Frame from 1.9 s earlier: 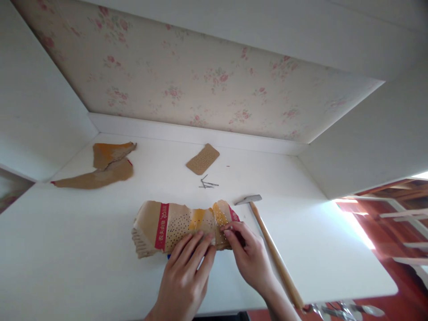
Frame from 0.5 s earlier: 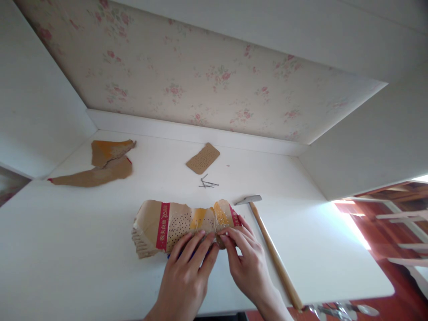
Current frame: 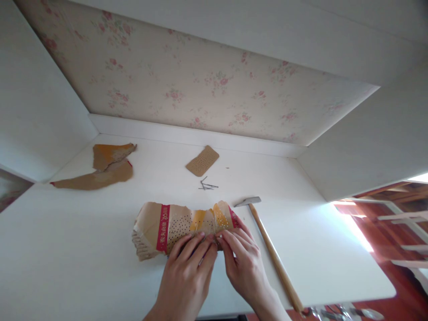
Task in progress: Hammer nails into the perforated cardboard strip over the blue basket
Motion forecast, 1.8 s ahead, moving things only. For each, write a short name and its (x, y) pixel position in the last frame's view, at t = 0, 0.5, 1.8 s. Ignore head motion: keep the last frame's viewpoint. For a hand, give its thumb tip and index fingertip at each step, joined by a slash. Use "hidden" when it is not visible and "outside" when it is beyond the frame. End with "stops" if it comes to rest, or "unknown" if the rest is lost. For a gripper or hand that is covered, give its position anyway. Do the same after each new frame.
perforated cardboard strip with red bands: (187, 226) (187, 223) (195, 222)
left hand: (212, 254)/(221, 245) (217, 241)/(227, 230) (217, 237)/(219, 233)
right hand: (225, 239)/(216, 245) (226, 241)/(215, 244) (250, 237)/(244, 234)

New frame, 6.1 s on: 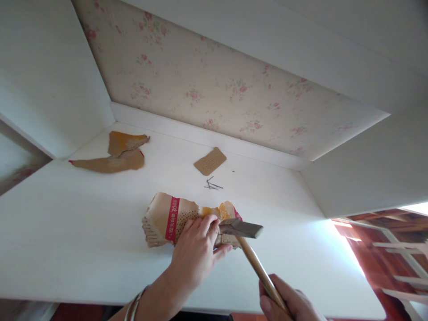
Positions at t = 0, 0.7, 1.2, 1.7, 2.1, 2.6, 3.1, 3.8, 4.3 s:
wooden-handled hammer: hidden hidden hidden (272, 245) (267, 234) (261, 231) (281, 255) stops
thin metal nail: hidden hidden hidden hidden hidden hidden hidden (211, 175) (229, 228)

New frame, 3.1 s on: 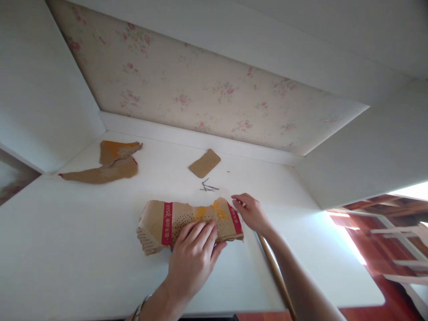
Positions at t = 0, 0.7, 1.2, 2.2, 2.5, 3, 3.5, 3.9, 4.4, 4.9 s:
wooden-handled hammer: (267, 252) (267, 252) (267, 252) (267, 252) (267, 252) (267, 252) (267, 252) (267, 252) (267, 252) (260, 229)
thin metal nail: hidden (207, 177) (225, 229) (219, 228) (225, 227) (224, 226) (221, 222) (221, 225) (222, 225) (223, 228)
left hand: (223, 241)/(221, 229) (221, 239)/(219, 226) (221, 240)/(218, 225) (223, 240)/(221, 226) (222, 230)/(226, 223) (220, 228)/(227, 227) (221, 222)/(220, 222) (220, 222)/(221, 223) (219, 224)/(222, 226) (222, 228)/(226, 231)
right hand: (235, 199)/(231, 198) (207, 177)/(206, 173) (230, 229)/(225, 229) (225, 230)/(217, 232) (224, 231)/(215, 231) (235, 238)/(228, 232) (240, 226)/(238, 214) (238, 225)/(236, 214) (238, 224)/(237, 213) (259, 241)/(260, 232)

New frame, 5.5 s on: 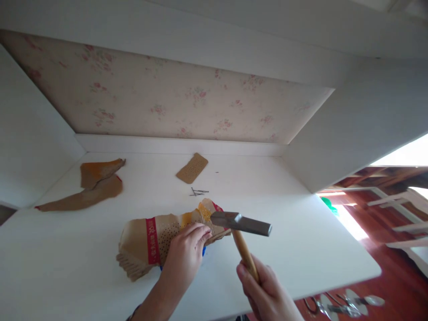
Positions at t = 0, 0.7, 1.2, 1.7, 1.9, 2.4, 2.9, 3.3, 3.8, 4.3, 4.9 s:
wooden-handled hammer: (243, 250) (237, 255) (234, 254) (236, 255) (235, 255) (235, 253) (233, 247) (230, 248) (235, 243) (229, 253) (244, 240)
left hand: (209, 233)/(213, 234) (208, 232)/(213, 239) (207, 233)/(212, 241) (207, 233)/(212, 241) (208, 235)/(212, 235) (210, 243)/(208, 223) (210, 244)/(206, 221) (210, 245)/(208, 223) (210, 245)/(208, 223) (207, 242)/(206, 220) (208, 245)/(205, 217)
right hand: (239, 264)/(248, 286) (230, 272)/(244, 293) (228, 272)/(242, 293) (229, 272)/(243, 293) (230, 271)/(243, 293) (235, 272)/(254, 292) (237, 265)/(258, 284) (238, 265)/(256, 282) (240, 262)/(258, 280) (239, 269)/(254, 289) (244, 258)/(264, 277)

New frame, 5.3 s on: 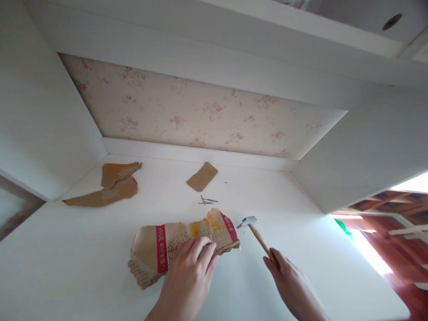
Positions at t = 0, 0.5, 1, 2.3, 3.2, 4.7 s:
wooden-handled hammer: (261, 241) (257, 237) (252, 233) (265, 259) stops
thin metal nail: hidden hidden hidden (232, 222) (214, 242) (212, 243)
left hand: (213, 256)/(218, 246) (213, 265)/(219, 248) (213, 265)/(219, 247) (214, 268)/(215, 250) (211, 268)/(213, 249) (210, 268)/(213, 249)
right hand: (266, 256)/(267, 262) (263, 249)/(258, 239) (255, 236)/(249, 231) (234, 220)/(230, 221) (219, 241)/(215, 250) (216, 242)/(213, 253)

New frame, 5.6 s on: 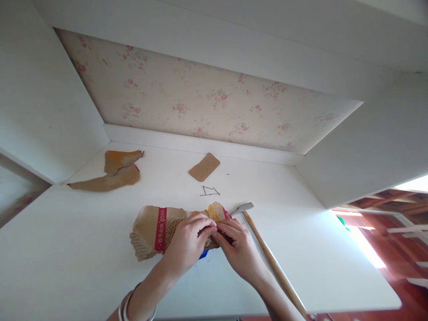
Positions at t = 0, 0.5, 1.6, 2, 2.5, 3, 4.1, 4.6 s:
wooden-handled hammer: (265, 248) (253, 227) (259, 237) (247, 252) (241, 254) (238, 255) (240, 253) (246, 254)
left hand: (214, 227)/(217, 231) (216, 227)/(219, 229) (216, 226)/(219, 228) (218, 229)/(221, 233) (216, 229)/(221, 235) (214, 228)/(219, 236) (216, 229)/(216, 239) (218, 240)/(216, 220)
right hand: (215, 231)/(211, 229) (252, 234)/(253, 223) (257, 238)/(255, 251) (242, 259)/(249, 280) (234, 259)/(243, 279) (233, 260)/(241, 281) (232, 259)/(240, 278) (239, 260)/(247, 281)

